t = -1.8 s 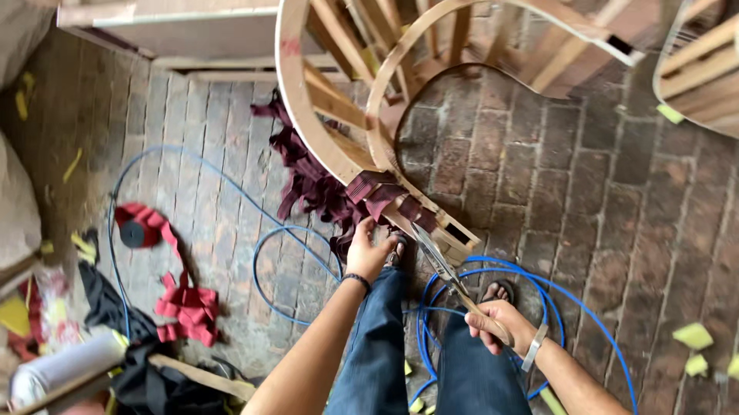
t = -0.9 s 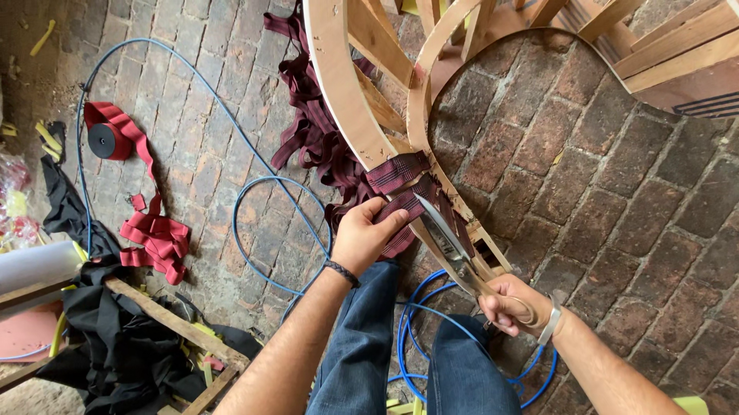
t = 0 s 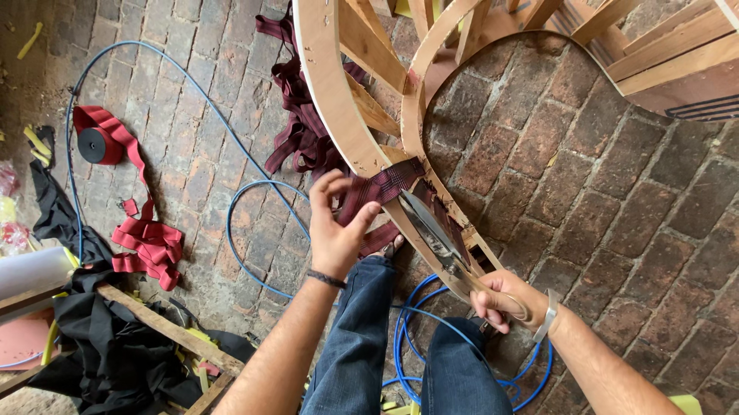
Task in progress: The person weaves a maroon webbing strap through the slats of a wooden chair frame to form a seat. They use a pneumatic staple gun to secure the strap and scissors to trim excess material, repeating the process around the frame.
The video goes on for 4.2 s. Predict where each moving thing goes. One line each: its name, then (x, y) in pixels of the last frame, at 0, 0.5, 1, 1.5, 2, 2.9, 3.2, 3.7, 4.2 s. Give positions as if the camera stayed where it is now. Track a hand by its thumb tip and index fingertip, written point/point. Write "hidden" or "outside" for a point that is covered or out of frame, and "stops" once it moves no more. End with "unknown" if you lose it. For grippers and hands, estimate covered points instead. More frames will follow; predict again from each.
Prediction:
large metal scissors: (453, 258) (452, 255) (451, 248) (468, 240) outside outside outside outside hidden
maroon webbing strap: (363, 202) (366, 203) (366, 205) (370, 220) (442, 291) outside outside outside outside
left hand: (380, 206)/(345, 179) (378, 209)/(363, 197) (377, 211)/(376, 209) (374, 220)/(375, 217) (461, 323)/(460, 312) outside outside outside outside
right hand: (478, 295)/(486, 313) (474, 298)/(488, 310) (474, 288)/(487, 306) (482, 286)/(487, 302) outside outside outside outside outside

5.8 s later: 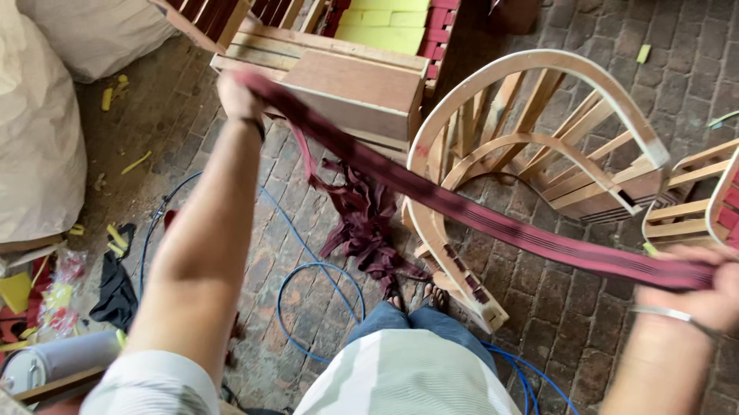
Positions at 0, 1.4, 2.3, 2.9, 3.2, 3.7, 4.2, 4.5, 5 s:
maroon webbing strap: (445, 202) (410, 129) (419, 171) (410, 115) (434, 124) (419, 168) (414, 172) (422, 210) (454, 201)
left hand: (274, 87)/(266, 91) (327, 57)/(346, 69) (368, 150)/(381, 127) (354, 51)/(358, 39) (304, 9)/(322, 19) (396, 179)/(419, 162) (324, 95)/(322, 88) (334, 188)/(343, 176) (456, 177)/(456, 187)
right hand: (732, 259)/(699, 247) (545, 161)/(534, 157) (526, 146)/(519, 141) (540, 158)/(535, 153) (577, 186)/(572, 188) (502, 128)/(493, 130) (567, 214)/(549, 208) (504, 204)/(510, 192) (452, 198)/(451, 190)

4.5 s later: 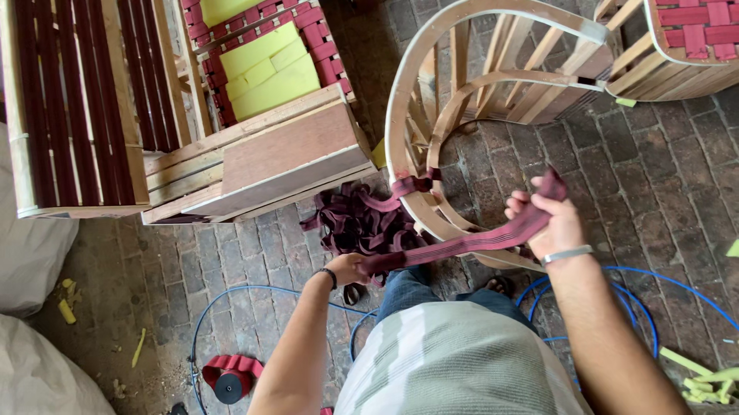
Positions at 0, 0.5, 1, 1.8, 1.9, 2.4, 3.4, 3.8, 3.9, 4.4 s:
maroon webbing strap: (462, 244) (491, 225) (481, 235) (507, 271) (512, 265) (485, 261) (414, 230) (364, 179) (365, 186) (349, 197)
blue pneumatic staple gun: hidden hidden hidden outside outside outside (661, 289) (525, 180) (510, 173) (445, 177)
left hand: (366, 278)/(364, 260) (479, 206)/(484, 212) (485, 213)/(486, 216) (547, 237)/(545, 230) (550, 230)/(550, 224) (512, 220)/(513, 210) (421, 216)/(417, 214) (419, 201)/(417, 202) (406, 200)/(405, 202) (399, 207)/(400, 213)
right hand: (537, 196)/(532, 181) (490, 225)/(482, 218) (505, 234)/(503, 228) outside outside outside (648, 310)/(674, 296) (542, 206)/(547, 187) (525, 194)/(523, 177) (460, 187)/(440, 188)

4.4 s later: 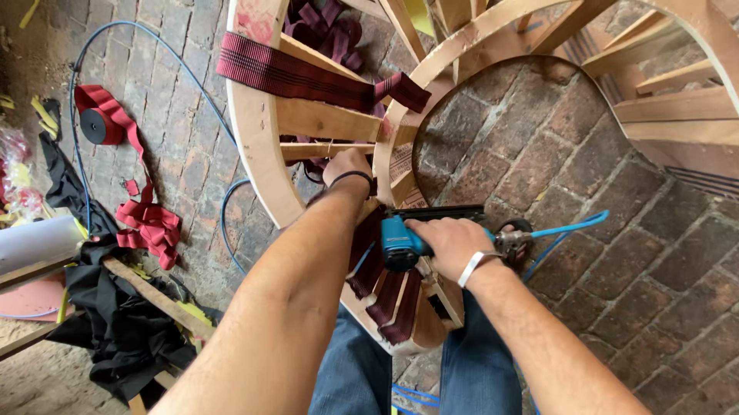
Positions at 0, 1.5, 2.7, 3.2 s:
maroon webbing strap: (303, 81) (301, 104) (283, 100) (283, 100)
blue pneumatic staple gun: (421, 236) (398, 212) stops
left hand: (359, 158)/(357, 163) (362, 168)/(362, 171) (284, 174)/(256, 151) (290, 176)/(267, 155)
right hand: (431, 249)/(410, 220) (408, 236)/(407, 217) (424, 233)/(399, 208) (426, 233)/(415, 218)

